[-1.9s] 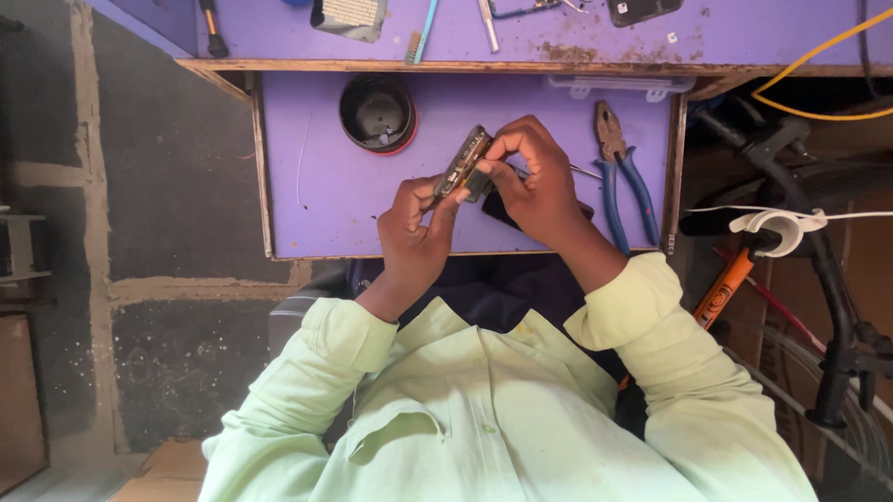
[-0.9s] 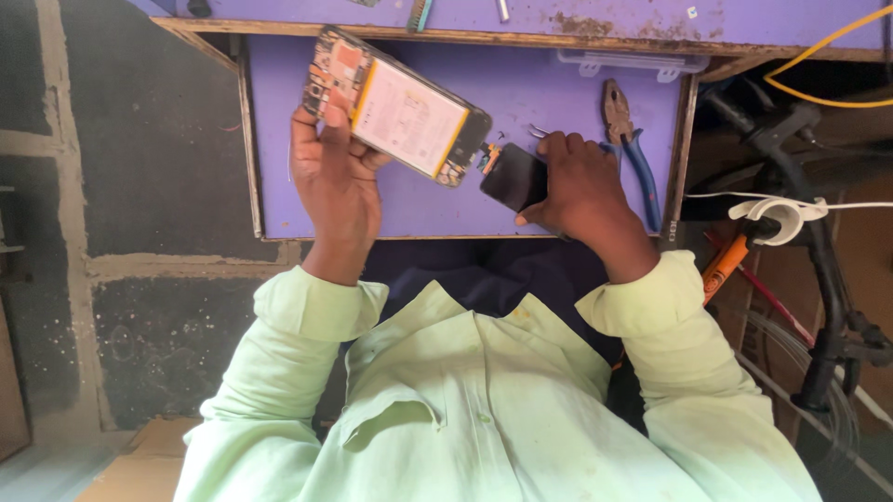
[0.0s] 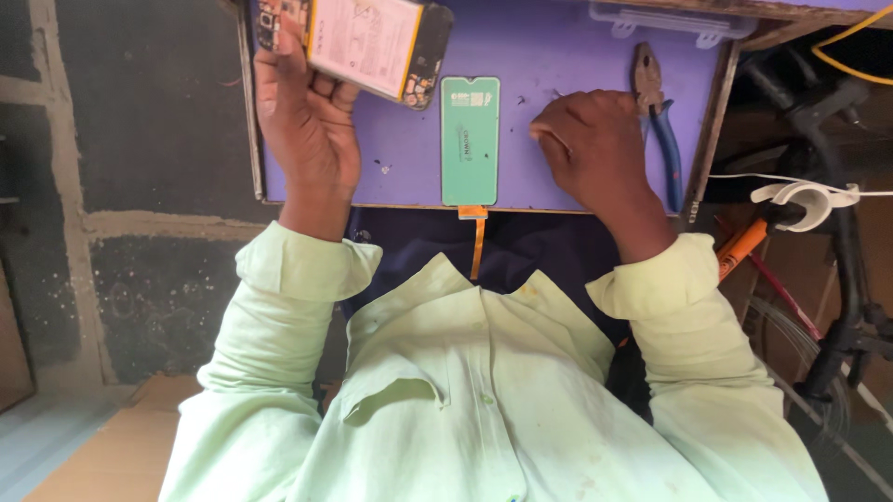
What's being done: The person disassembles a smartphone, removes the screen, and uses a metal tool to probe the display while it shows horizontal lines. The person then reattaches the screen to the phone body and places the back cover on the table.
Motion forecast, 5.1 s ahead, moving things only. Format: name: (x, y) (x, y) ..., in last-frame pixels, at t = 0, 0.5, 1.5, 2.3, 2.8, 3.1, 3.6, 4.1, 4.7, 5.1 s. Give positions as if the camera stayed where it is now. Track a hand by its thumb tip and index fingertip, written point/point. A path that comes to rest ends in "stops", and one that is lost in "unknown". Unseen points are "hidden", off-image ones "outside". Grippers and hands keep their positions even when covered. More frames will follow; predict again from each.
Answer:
opened phone body with white battery: (357, 42) (367, 50) (375, 52) (387, 60) (422, 71) (462, 93) (459, 118) (490, 151) (501, 162) (495, 154)
green-backed phone screen with orange flex cable: (470, 142) (469, 142) (500, 119) (507, 121) (488, 114) stops
left hand: (280, 48)/(292, 36) (288, 50)/(303, 35) (301, 52)/(312, 38) (309, 51)/(321, 38) (362, 60)/(361, 44) (414, 86)/(408, 66) (433, 107)/(420, 78) (493, 174)/(477, 151) (501, 187)/(493, 163) (493, 176)/(471, 154)
right hand: (542, 137)/(537, 136) (488, 221)/(464, 211) (563, 169)/(548, 164) (537, 156)/(565, 129) (559, 115)/(570, 95) (527, 141)/(518, 105) (495, 166)/(493, 146) (514, 156)/(532, 145) (520, 162)/(536, 153) (528, 155)/(554, 127)

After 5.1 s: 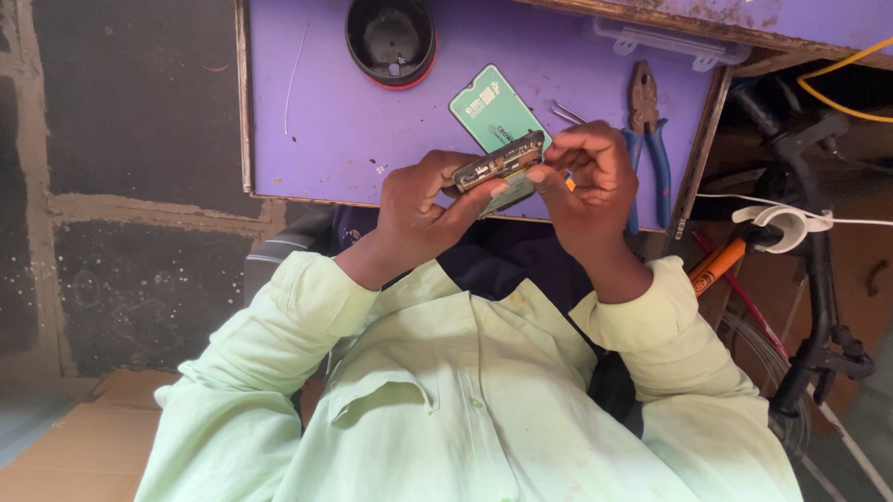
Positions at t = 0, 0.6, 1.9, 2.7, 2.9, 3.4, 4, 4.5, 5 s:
opened phone body with white battery: (500, 167) (504, 182) (519, 189) (487, 178) (473, 175) (429, 202) (406, 189) (427, 188) (449, 225)
flat steel tweezers: hidden hidden outside outside outside outside outside (608, 202) (578, 166)
left hand: (497, 189)/(476, 166) (496, 188)/(477, 163) (441, 126)/(448, 117) (471, 158)/(479, 124) (468, 160)/(483, 138) (448, 167)/(454, 154) (422, 153)/(406, 109) (413, 163)/(385, 108) (418, 162)/(398, 122)
right hand: (533, 170)/(559, 144) (529, 172)/(535, 163) (497, 193)/(493, 180) (502, 180)/(494, 162) (523, 165)/(514, 160) outside outside/(678, 6) (618, 236)/(607, 223) (591, 198)/(584, 184)

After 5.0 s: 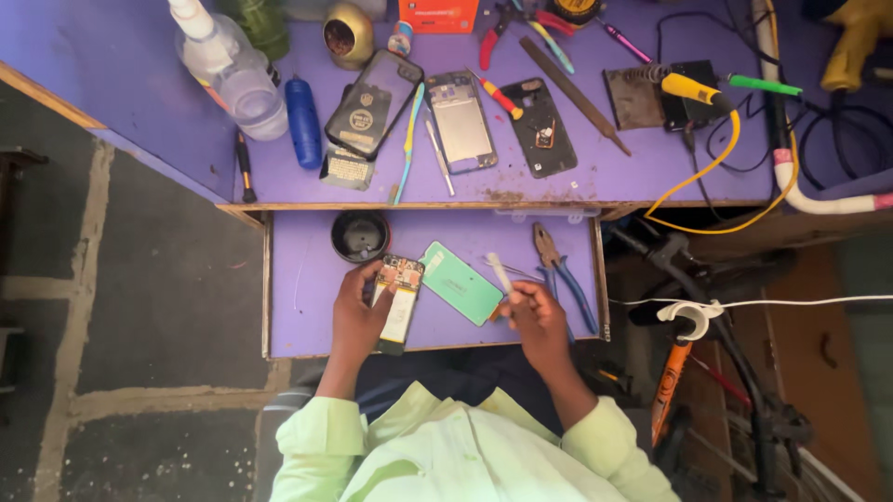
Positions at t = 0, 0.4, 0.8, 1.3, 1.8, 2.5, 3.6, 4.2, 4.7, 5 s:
opened phone body with white battery: (395, 303) (419, 312) (520, 368) (436, 292) (436, 288) (420, 317) stops
flat steel tweezers: (502, 279) (498, 293) (603, 371) (510, 297) (507, 288) (499, 286) (489, 262) (471, 240) stops
dark phone mid-frame with metal plate: (459, 121) (459, 121) (459, 121) (459, 121) (459, 121) (459, 121) (487, 152) (498, 233) (489, 258) (477, 251)
left hand: (391, 290)/(376, 268) (418, 309)/(405, 285) (514, 371)/(506, 343) (445, 315)/(417, 266) (443, 304)/(408, 260) (479, 269)/(472, 248) (444, 204)/(447, 194) (444, 276)/(456, 268) (476, 263)/(489, 245) (463, 258)/(479, 234)
right hand: (514, 298)/(510, 290) (507, 306)/(503, 297) (608, 402)/(612, 403) (504, 306)/(511, 295) (514, 276)/(497, 275) (489, 299)/(493, 294) (492, 284)/(497, 251) (520, 261)/(513, 254) (516, 273)/(510, 264) (550, 250)/(555, 244)

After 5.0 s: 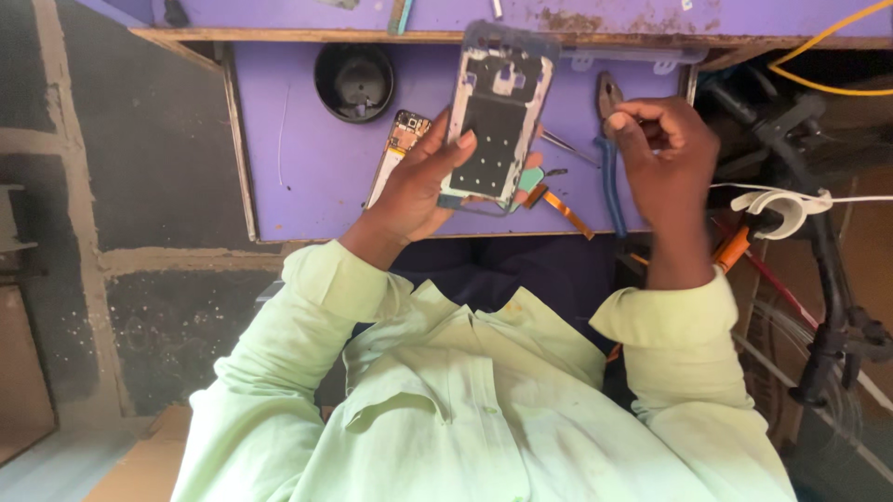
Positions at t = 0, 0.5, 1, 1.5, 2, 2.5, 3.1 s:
dark phone mid-frame with metal plate: (497, 119) (417, 98) (413, 83) (433, 110) (475, 120) (489, 123) (495, 132)
slim silver craft knife: (497, 8) (497, 8) (497, 8) outside (572, 148) (557, 142) hidden
left hand: (472, 135)/(500, 92) (384, 107)/(426, 55) (369, 110)/(436, 53) (405, 145)/(450, 71) (457, 153)/(484, 120) (469, 161)/(482, 123) (478, 164)/(489, 135)
right hand: (609, 117)/(618, 107) (571, 154)/(582, 138) (517, 29)/(538, 11) outside (586, 146)/(584, 135) (571, 146)/(557, 130) (579, 145)/(546, 130)

